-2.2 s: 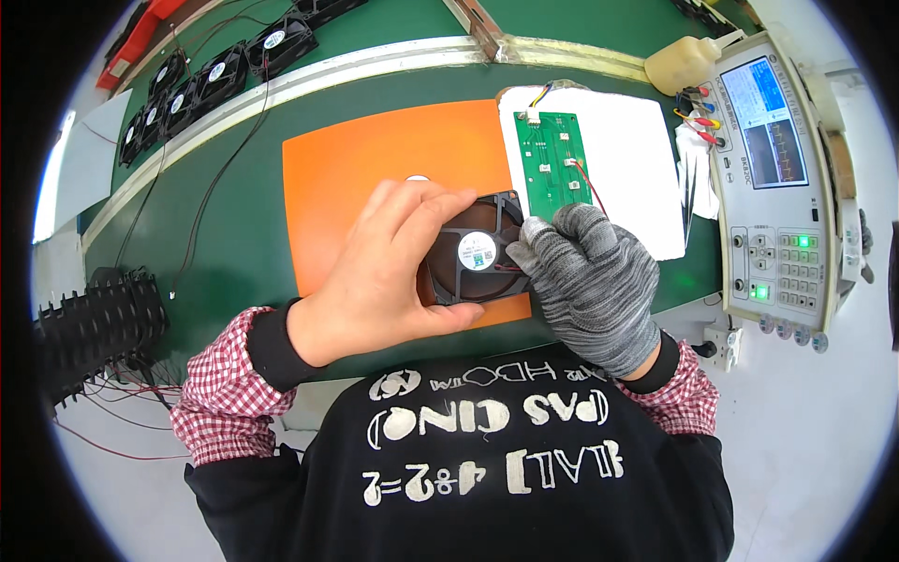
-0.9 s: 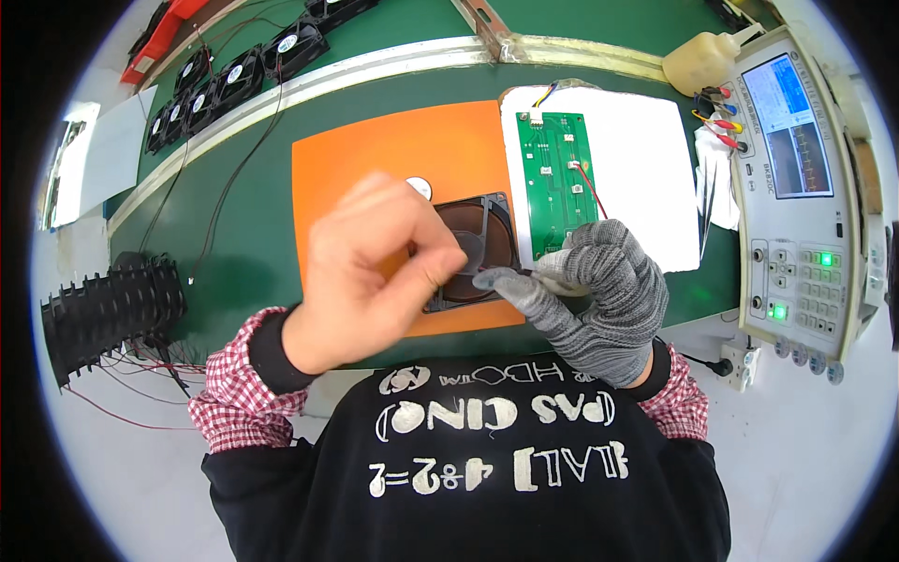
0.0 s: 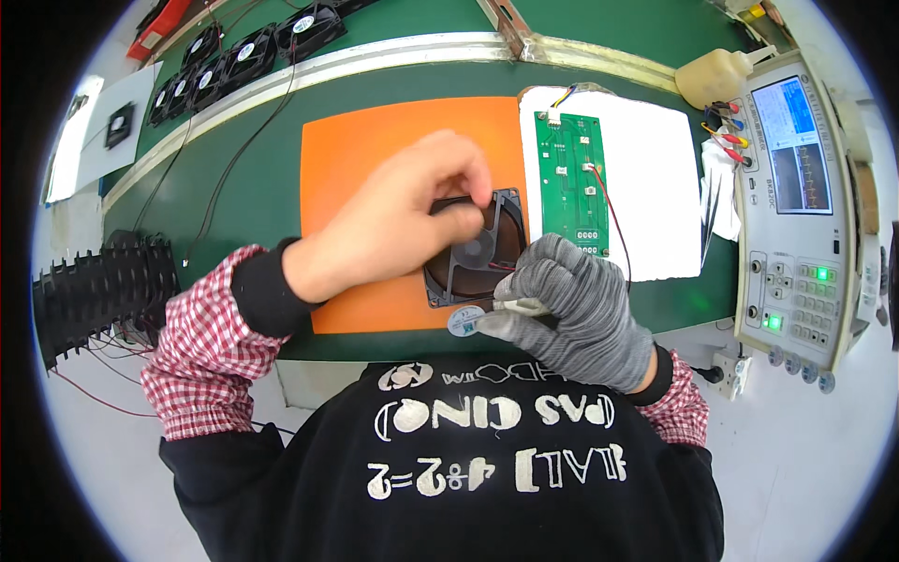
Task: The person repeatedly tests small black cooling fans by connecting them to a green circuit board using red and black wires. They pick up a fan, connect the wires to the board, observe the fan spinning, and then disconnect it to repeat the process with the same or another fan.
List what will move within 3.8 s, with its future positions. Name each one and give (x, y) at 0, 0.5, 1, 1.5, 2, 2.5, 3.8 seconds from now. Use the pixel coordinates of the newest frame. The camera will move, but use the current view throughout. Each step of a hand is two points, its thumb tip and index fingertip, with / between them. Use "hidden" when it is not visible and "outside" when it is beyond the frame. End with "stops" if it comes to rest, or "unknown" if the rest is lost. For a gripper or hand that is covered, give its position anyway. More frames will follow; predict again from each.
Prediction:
black cooling fan with red and black wires: (475, 249) (478, 251) (477, 250) (474, 255) (272, 301) (524, 197) (387, 180)
round white label sticker: (465, 322) (478, 253) (480, 251) (476, 255) hidden hidden (371, 186)
cream utility knife: (520, 303) (540, 256) (616, 199) (671, 157) (697, 176) stops
left hand: (474, 240)/(467, 193) (472, 318)/(470, 194) (462, 332)/(463, 234) (480, 333)/(473, 239) (344, 319)/(355, 216) (513, 237)/(506, 93) (415, 227)/(373, 100)
right hand: (492, 325)/(507, 294) (516, 264)/(519, 235) (516, 260)/(519, 237) (665, 165)/(672, 154) (577, 183)/(576, 170) (577, 181)/(584, 169) (605, 183)/(605, 147)

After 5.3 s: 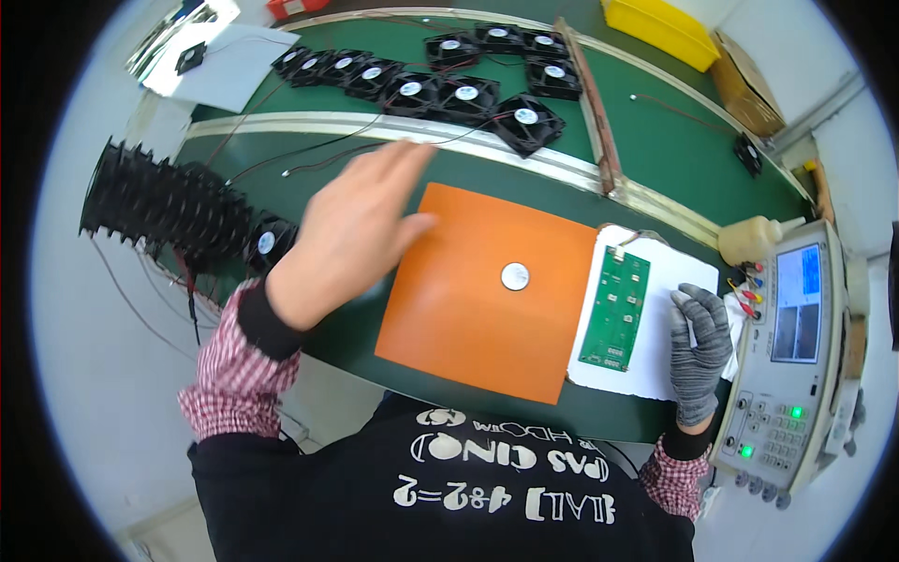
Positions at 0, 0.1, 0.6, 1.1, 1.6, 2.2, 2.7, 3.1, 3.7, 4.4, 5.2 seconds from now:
black cooling fan with red and black wires: (527, 122) (527, 122) (538, 185) (549, 277) (535, 279) (608, 332) (719, 120) (719, 120) (719, 120) (719, 120) hidden
black cooling fan with red and black wires: (466, 100) (466, 100) (466, 100) (466, 100) (466, 100) (466, 100) (576, 139) (548, 189) (502, 267) (544, 350) hidden
left hand: (422, 216)/(425, 143) (519, 180)/(504, 119) (578, 398)/(631, 405) (494, 261)/(555, 256) (512, 327)/(548, 231) (582, 424)/(659, 248) (568, 159)/(589, 113) (463, 285)/(498, 276) (495, 305)/(519, 216) (555, 411)/(610, 267) unknown
right hand: (676, 314)/(678, 299) (674, 315)/(677, 300) (633, 343)/(660, 299) (641, 304)/(644, 290) (624, 307)/(631, 296) (627, 308)/(634, 297) (676, 293)/(696, 272) (643, 335)/(637, 319) (626, 306)/(632, 301) (621, 306)/(629, 295) (628, 313)/(633, 298)

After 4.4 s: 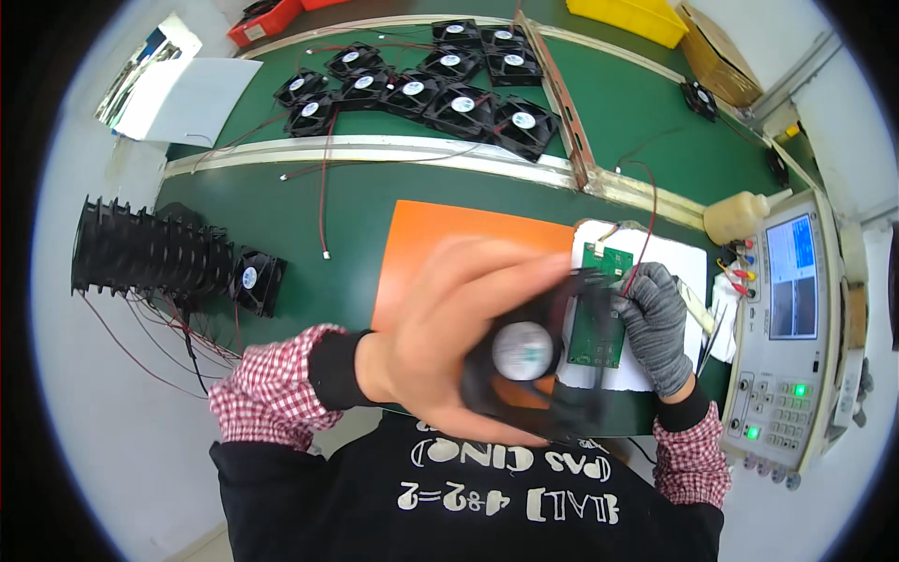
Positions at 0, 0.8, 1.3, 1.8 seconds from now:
right hand: (611, 299)/(618, 288) (618, 306)/(622, 290) (628, 269)/(621, 260) (585, 259)/(581, 255)

